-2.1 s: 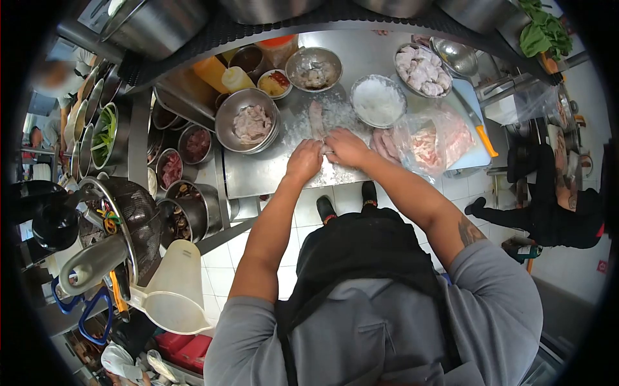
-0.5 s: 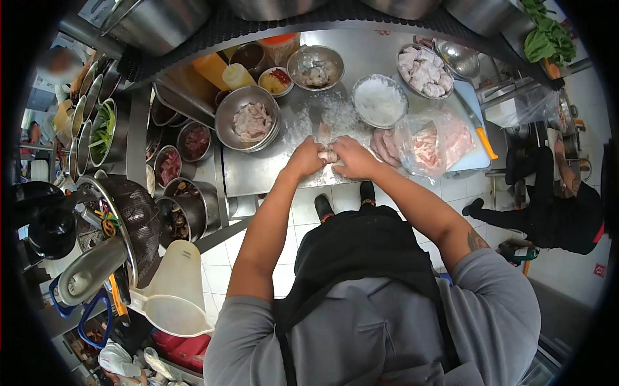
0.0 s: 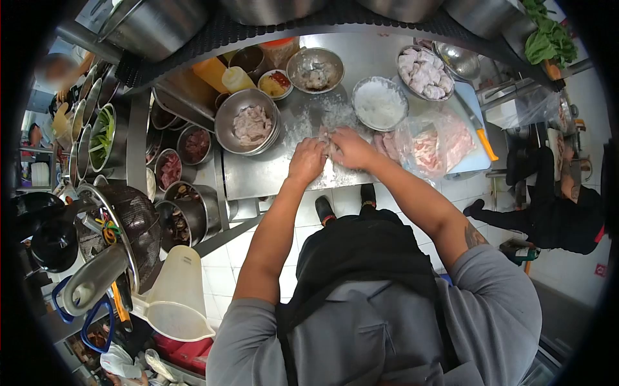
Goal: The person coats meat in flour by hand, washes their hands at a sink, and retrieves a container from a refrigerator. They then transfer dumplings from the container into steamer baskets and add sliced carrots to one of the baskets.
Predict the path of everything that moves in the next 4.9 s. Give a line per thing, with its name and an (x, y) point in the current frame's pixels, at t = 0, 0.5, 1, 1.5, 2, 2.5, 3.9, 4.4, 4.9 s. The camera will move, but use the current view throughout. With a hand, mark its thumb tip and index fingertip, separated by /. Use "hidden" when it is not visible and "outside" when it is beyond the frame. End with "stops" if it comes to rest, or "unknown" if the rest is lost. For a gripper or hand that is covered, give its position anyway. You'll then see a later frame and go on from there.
floured rolled meat strip: (327, 145) (327, 137) (326, 124) (343, 121) (370, 125) (372, 108) (373, 94) (394, 100) (396, 100)
left hand: (324, 160)/(324, 144) (322, 146)/(322, 128) (325, 132)/(322, 118) (334, 125)/(336, 114) (359, 121)/(357, 116) (315, 157)/(315, 156) (368, 107)/(366, 104) (383, 96)/(387, 90) (387, 93)/(391, 89)
right hand: (334, 153)/(331, 138) (332, 140)/(331, 125) (335, 123)/(334, 111) (354, 120)/(347, 110) (378, 134)/(371, 120) (378, 114)/(371, 102) (379, 104)/(378, 87) (403, 111)/(390, 83) (403, 109)/(393, 82)

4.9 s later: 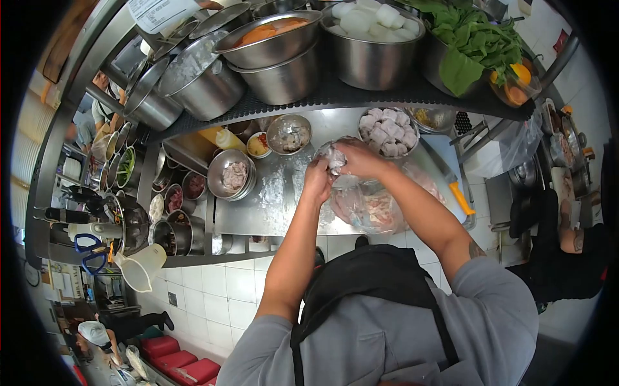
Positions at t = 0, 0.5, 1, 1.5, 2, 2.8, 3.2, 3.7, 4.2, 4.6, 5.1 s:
floured rolled meat strip: (335, 161) (336, 164) (333, 163) (340, 172) (408, 119) hidden hidden hidden hidden hidden hidden
left hand: (327, 156)/(334, 151) (328, 159)/(332, 154) (324, 162)/(325, 154) (334, 163)/(330, 161) (317, 189)/(311, 188) (295, 198)/(297, 197) (306, 205)/(307, 206) (415, 246)/(414, 245) (473, 260)/(472, 264) (534, 304)/(531, 304) (563, 319)/(562, 320)
right hand: (339, 170)/(332, 145) (344, 173)/(334, 150) (341, 166)/(332, 150) (345, 169)/(338, 161) (404, 125)/(411, 116) (440, 144)/(436, 141) (473, 290)/(470, 290) (418, 365)/(417, 364) (458, 374)/(459, 371) (511, 367)/(511, 366) (538, 355)/(538, 353)

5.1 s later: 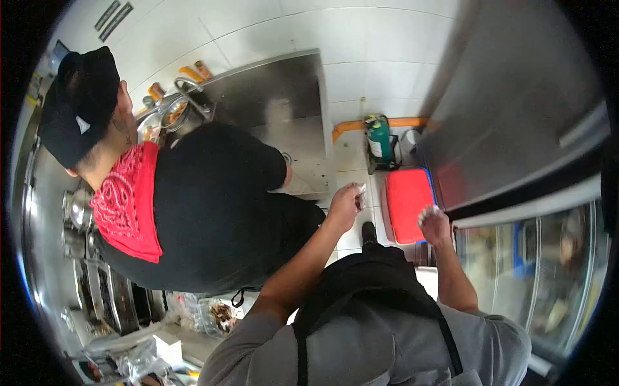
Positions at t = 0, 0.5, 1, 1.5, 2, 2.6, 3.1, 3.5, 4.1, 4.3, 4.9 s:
left hand: (359, 186)/(361, 190) (318, 162)/(317, 167) (294, 149)/(295, 158) (239, 119)/(241, 123) (238, 127)/(241, 129) (235, 122)/(242, 130) (235, 124)/(240, 128) (235, 123)/(239, 124) (230, 106)/(227, 107) (224, 117)/(230, 116) (220, 121)/(227, 121)
right hand: (436, 207)/(430, 208) (284, 82)/(278, 86) (213, 89)/(211, 93) (221, 126)/(223, 130) (240, 133)/(234, 133) (236, 128)/(236, 129) (233, 116)/(230, 123) (229, 128)/(232, 137) (239, 127)/(233, 131) (233, 121)/(230, 123) (230, 122)/(230, 127)

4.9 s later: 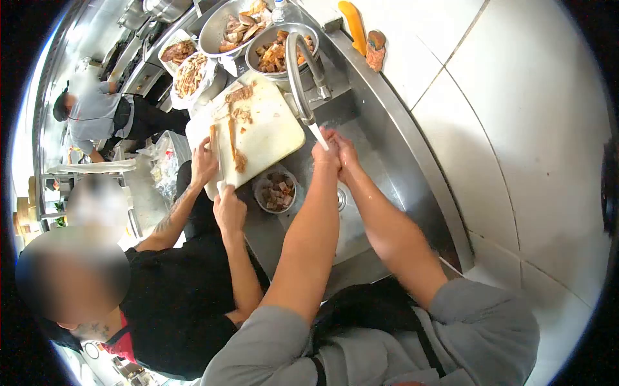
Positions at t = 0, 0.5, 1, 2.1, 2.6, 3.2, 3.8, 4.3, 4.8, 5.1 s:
curved steel faucet: (294, 72) (294, 72) (294, 72) (331, 69) (346, 54) hidden hidden hidden hidden hidden
left hand: (322, 126)/(332, 130) (342, 136)/(335, 140) (332, 151)/(331, 149) (325, 262)/(320, 257) (250, 312)/(250, 310) (187, 323)/(190, 325) (159, 331)/(158, 331) (185, 312)/(185, 311) (157, 310)/(159, 312) (121, 294)/(121, 293)
right hand: (333, 137)/(329, 138) (337, 135)/(316, 146) (330, 141)/(326, 143) (344, 81)/(327, 83) (367, 215)/(369, 206) (254, 314)/(258, 309) (158, 305)/(159, 299) (142, 201)/(145, 201) (89, 157)/(90, 154) (97, 153)/(99, 148)

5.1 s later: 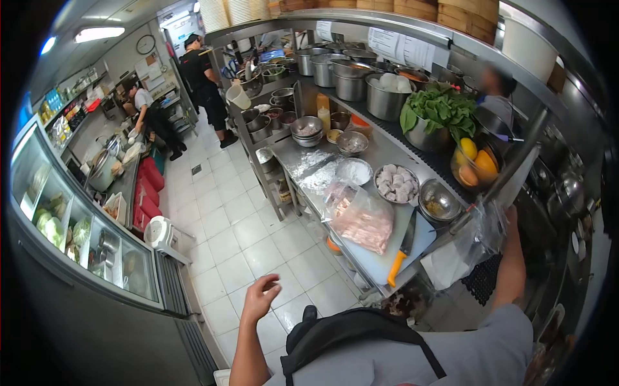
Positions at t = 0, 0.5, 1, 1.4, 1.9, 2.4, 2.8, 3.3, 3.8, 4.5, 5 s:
clear plastic bag of sliced meat: (359, 216) (359, 216) (359, 216) (359, 216) (359, 216) (360, 217) (350, 212) (329, 182) (268, 131) (281, 139) (285, 134)
white towel: (517, 181) (516, 237) (554, 257) (541, 260) (515, 238) hidden hidden hidden hidden hidden hidden
left hand: (279, 289)/(278, 279) (496, 318)/(517, 286) (551, 292)/(554, 310) (535, 319)/(551, 279) (499, 294)/(503, 278) (348, 234)/(334, 232) (336, 223)/(332, 222) (312, 192)/(319, 193) (264, 134)/(263, 133) (276, 149)/(278, 153) (275, 149)/(268, 152)
right hand: (500, 203)/(500, 200) (509, 299)/(507, 286) (531, 308)/(540, 286) (524, 308)/(535, 285) (507, 300)/(512, 283) (414, 286)/(416, 283) (365, 201)/(370, 194) (338, 168)/(343, 168) (271, 117)/(276, 121) (336, 199)/(339, 200) (335, 219)/(338, 222)

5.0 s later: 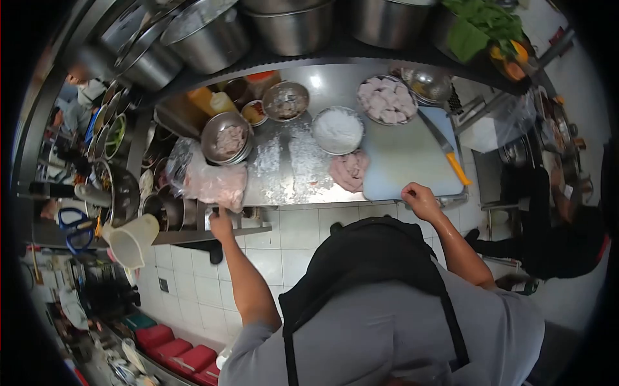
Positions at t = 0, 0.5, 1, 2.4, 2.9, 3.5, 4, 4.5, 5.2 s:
orange-handled knife: (447, 149) (445, 145) (455, 179) (489, 206) (496, 194) (483, 214) (485, 209) (450, 144) (449, 148)
pink cleaning cloth: (349, 171) (349, 171) (370, 175) (401, 165) (480, 200) (455, 161) (414, 203) (363, 211) (354, 180)
left hand: (223, 205)/(217, 215) (335, 199)/(328, 183) (370, 179)/(365, 169) (401, 177)/(400, 163) (475, 197)/(477, 189) (456, 155)/(451, 147) (413, 207)/(408, 201) (356, 212)/(354, 193) (333, 197)/(324, 185)
right hand: (402, 195)/(403, 194) (452, 171)/(457, 161) (463, 212)/(465, 208) (498, 242)/(500, 238) (499, 232)/(500, 227) (500, 244)/(501, 236) (493, 241)/(495, 233) (463, 175)/(466, 167) (409, 117)/(405, 117)

